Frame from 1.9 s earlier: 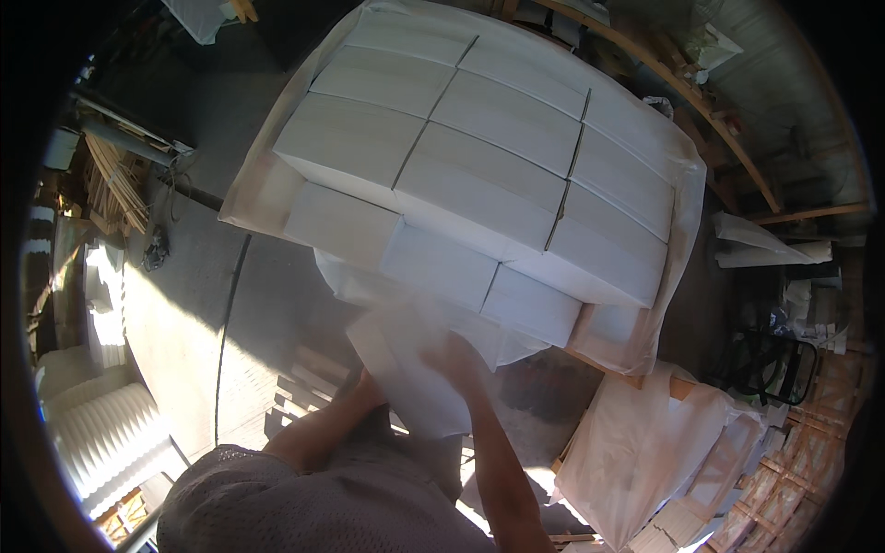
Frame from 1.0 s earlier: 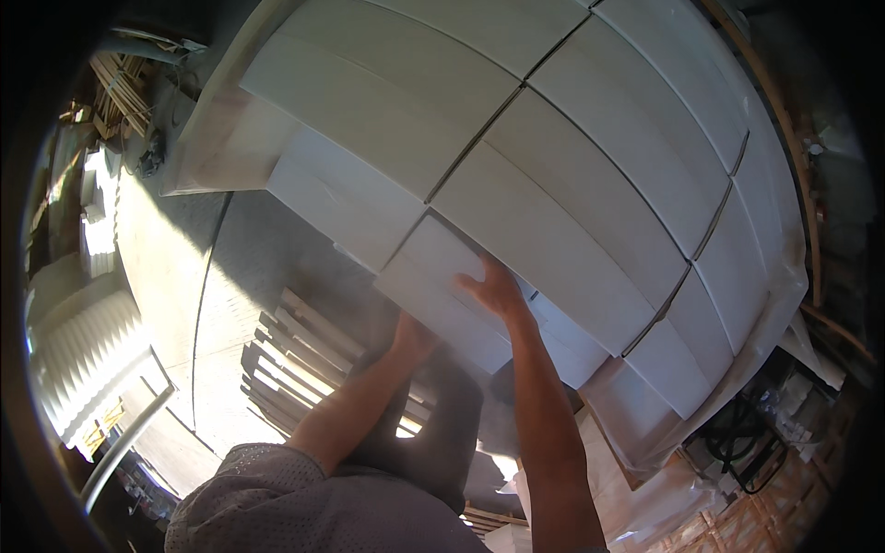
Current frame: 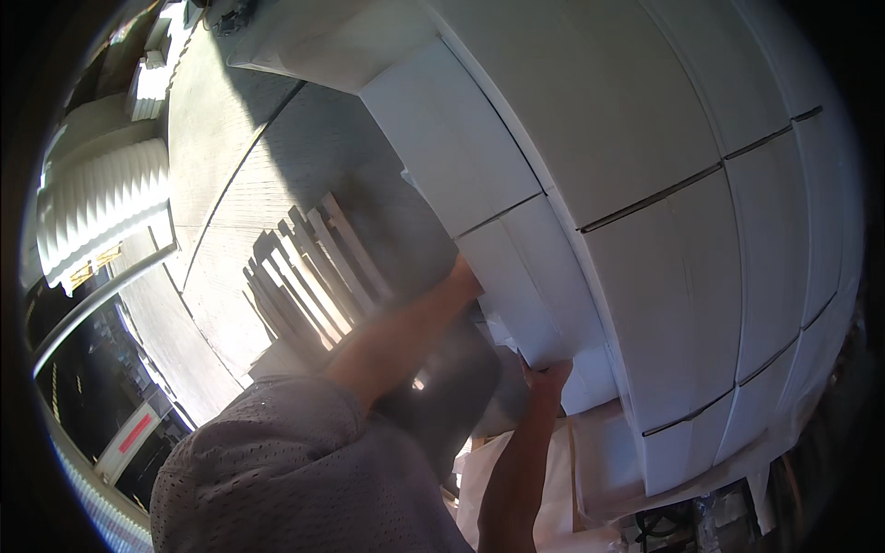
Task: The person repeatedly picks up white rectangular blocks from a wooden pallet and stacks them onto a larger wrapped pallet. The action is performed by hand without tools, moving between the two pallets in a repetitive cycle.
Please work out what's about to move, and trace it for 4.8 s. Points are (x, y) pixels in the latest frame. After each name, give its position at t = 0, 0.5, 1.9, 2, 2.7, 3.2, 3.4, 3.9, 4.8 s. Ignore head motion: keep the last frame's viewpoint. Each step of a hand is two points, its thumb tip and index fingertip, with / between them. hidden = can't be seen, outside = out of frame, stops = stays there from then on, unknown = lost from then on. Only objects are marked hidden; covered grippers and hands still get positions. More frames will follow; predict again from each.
white rectangular block: (528, 283) (538, 303) stops
left hand: (496, 236)/(513, 235) (496, 338)/(494, 333) (697, 327)/(726, 303) (698, 317)/(726, 291) (546, 361)/(569, 350) (503, 423)/(506, 410) (485, 442)/(488, 432) (401, 448)/(404, 436) (323, 458)/(325, 451)
right hand: (565, 340)/(555, 325) (527, 356)/(512, 342) (351, 368)/(352, 355) (340, 364)/(340, 349) (300, 336)/(299, 323) (298, 364)/(302, 352) (289, 381)/(291, 366) (271, 365)/(271, 353) (273, 427)/(281, 421)

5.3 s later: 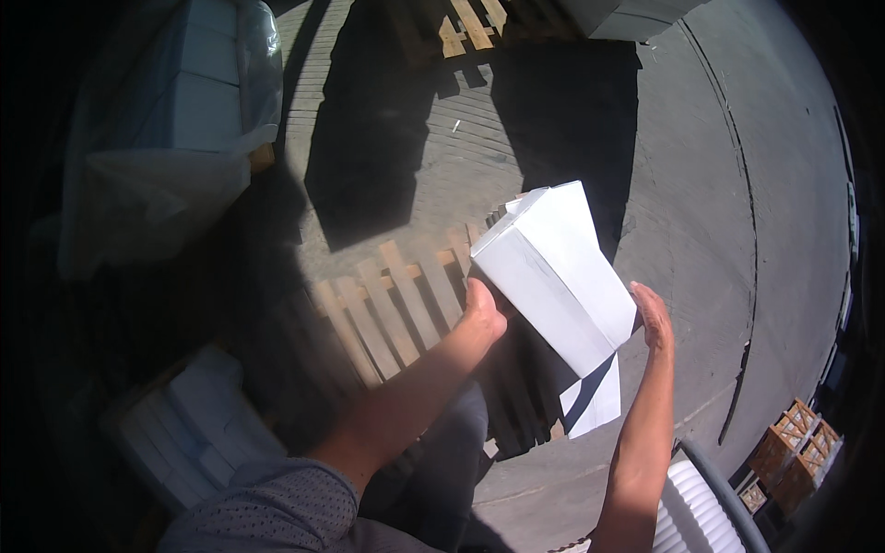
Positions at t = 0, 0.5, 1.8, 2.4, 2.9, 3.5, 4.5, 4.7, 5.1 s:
white rectangular block: (553, 285) (540, 286) (229, 449) (185, 441) (198, 418) (197, 410) (190, 404) stops
left hand: (478, 269)/(505, 263) (501, 276)/(525, 259) (221, 467)/(217, 455) (192, 466)/(184, 449) (194, 428)/(204, 425) (194, 414)/(202, 415) (194, 434)/(195, 426) (196, 433)/(196, 425) (194, 424)/(201, 415)
right hand: (633, 280)/(626, 286) (588, 246)/(589, 262) (206, 434)/(211, 415) (161, 444)/(160, 424) (178, 428)/(178, 409) (176, 424)/(178, 411) (171, 400)/(179, 400) (168, 407)/(175, 404) (176, 408)/(184, 405)

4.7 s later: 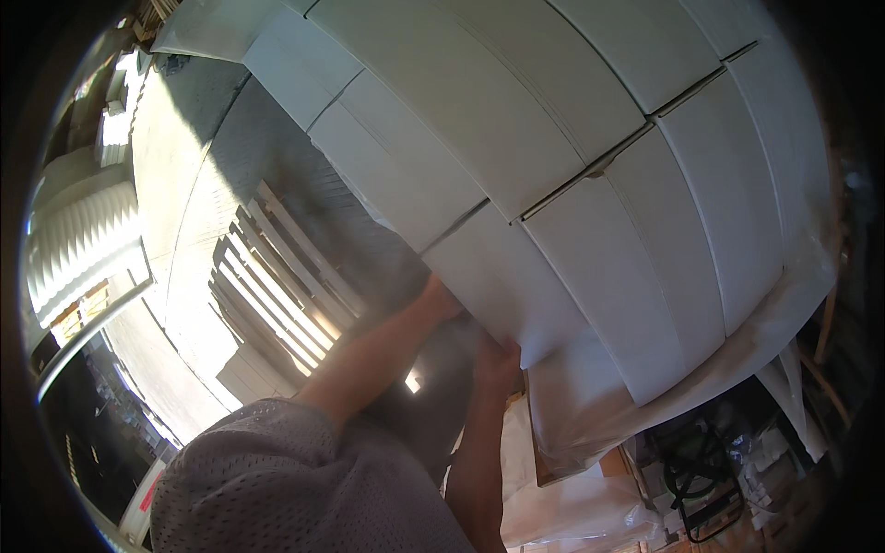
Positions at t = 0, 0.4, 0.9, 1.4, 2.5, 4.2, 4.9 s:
left hand: (470, 257)/(485, 250) (460, 292)/(462, 285) (385, 274)/(380, 267) (482, 301)/(479, 288) (594, 264)/(648, 263) (316, 395)/(315, 387) (276, 393)/(278, 382)
right hand: (509, 335)/(510, 313) (477, 345)/(473, 332) (452, 424)/(455, 414) (390, 430)/(388, 419) (239, 288)/(241, 278) (193, 320)/(196, 312) (216, 381)/(222, 372)

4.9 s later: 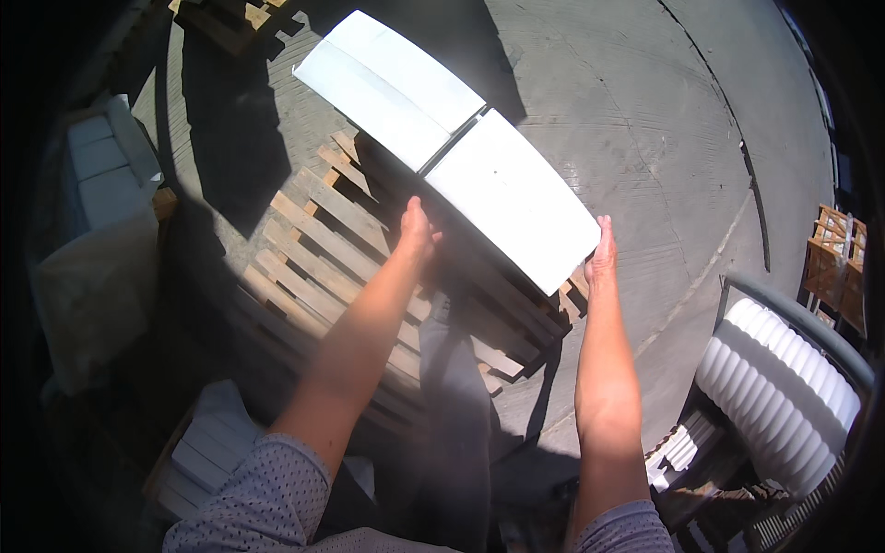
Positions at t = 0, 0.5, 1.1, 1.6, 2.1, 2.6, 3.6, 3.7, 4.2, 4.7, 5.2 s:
white rectangular block: (512, 202) (494, 236) (496, 243) (496, 240) (351, 380) (253, 474) (237, 547) (240, 545) (261, 541) outside (326, 548)
left hand: (412, 198)/(422, 206) (422, 176)/(441, 180) (414, 205)/(436, 213) (417, 201)/(425, 200) (325, 376)/(326, 364) (264, 474)/(267, 464) (272, 542)/(270, 536) (272, 544)/(271, 540) (298, 539)/(298, 533) (354, 550)/(350, 543) (371, 532)/(370, 526)
right hand: (605, 216)/(590, 214) (574, 268)/(554, 251) (580, 260)/(559, 247) (579, 262)/(557, 250) (436, 344)/(426, 342) (262, 437)/(271, 429) (200, 505)/(201, 497) (204, 498)/(203, 492) (216, 494)/(226, 496) (273, 534)/(276, 524) (291, 530)/(295, 522)

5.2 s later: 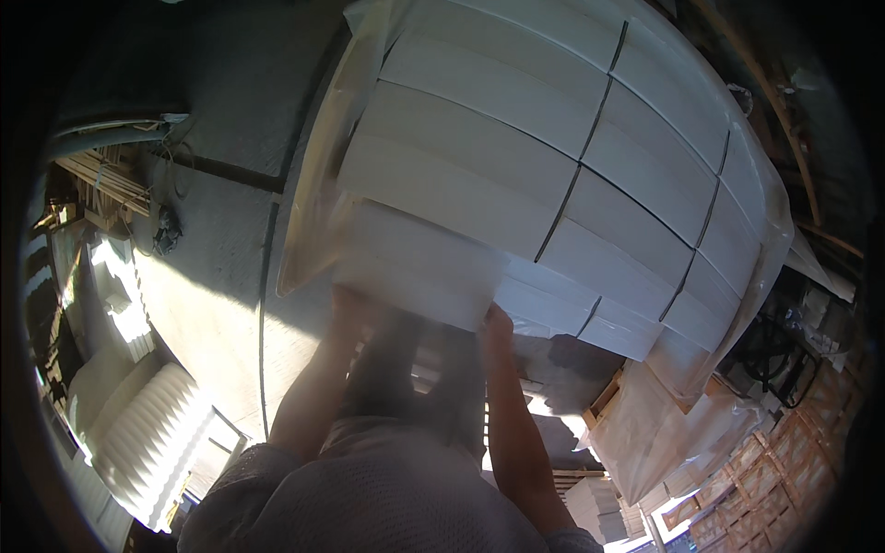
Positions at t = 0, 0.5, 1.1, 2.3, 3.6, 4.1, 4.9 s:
white rectangular block: (419, 265) (426, 261) (417, 252) (446, 265) stops
left hand: (353, 270)/(358, 262) (355, 266)/(357, 250) (362, 294)/(364, 282) (574, 200)/(584, 168) (524, 333)/(528, 310) (540, 376)/(538, 356) (527, 449)/(526, 440)
right hand: (489, 301)/(483, 298) (480, 300)/(467, 287) (468, 287)/(454, 276) (462, 386)/(464, 385) (360, 404)/(358, 400) (370, 406)/(368, 398) (382, 458)/(380, 450)

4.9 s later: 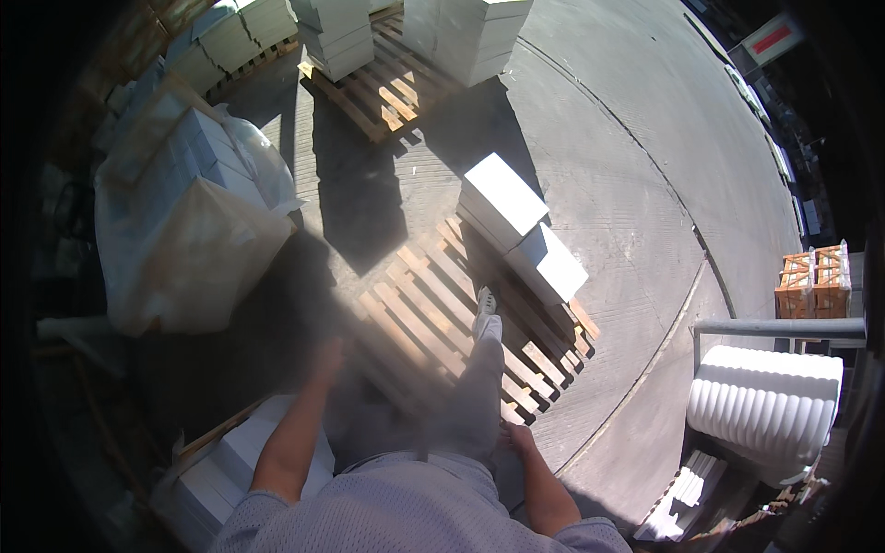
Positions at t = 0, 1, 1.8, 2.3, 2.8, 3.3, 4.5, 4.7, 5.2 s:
white rectangular block: (503, 198) (503, 207) (497, 218) (454, 307) (381, 404) (308, 471) (318, 511) (313, 516) (309, 517)
left hand: (338, 341)/(340, 343) (461, 190)/(460, 195) (457, 207)/(460, 206) (411, 324)/(417, 318) (362, 451)/(362, 439) (330, 505)/(328, 502) (347, 523)/(351, 518) (339, 522)/(344, 524) (338, 520)/(337, 531)
right hand: (507, 424)/(506, 425) (545, 205)/(543, 214) (546, 208)/(536, 210) (494, 270)/(489, 274) (396, 353)/(399, 356) (276, 438)/(272, 431) (278, 492)/(286, 485) (294, 509)/(293, 507) (293, 510)/(291, 509)

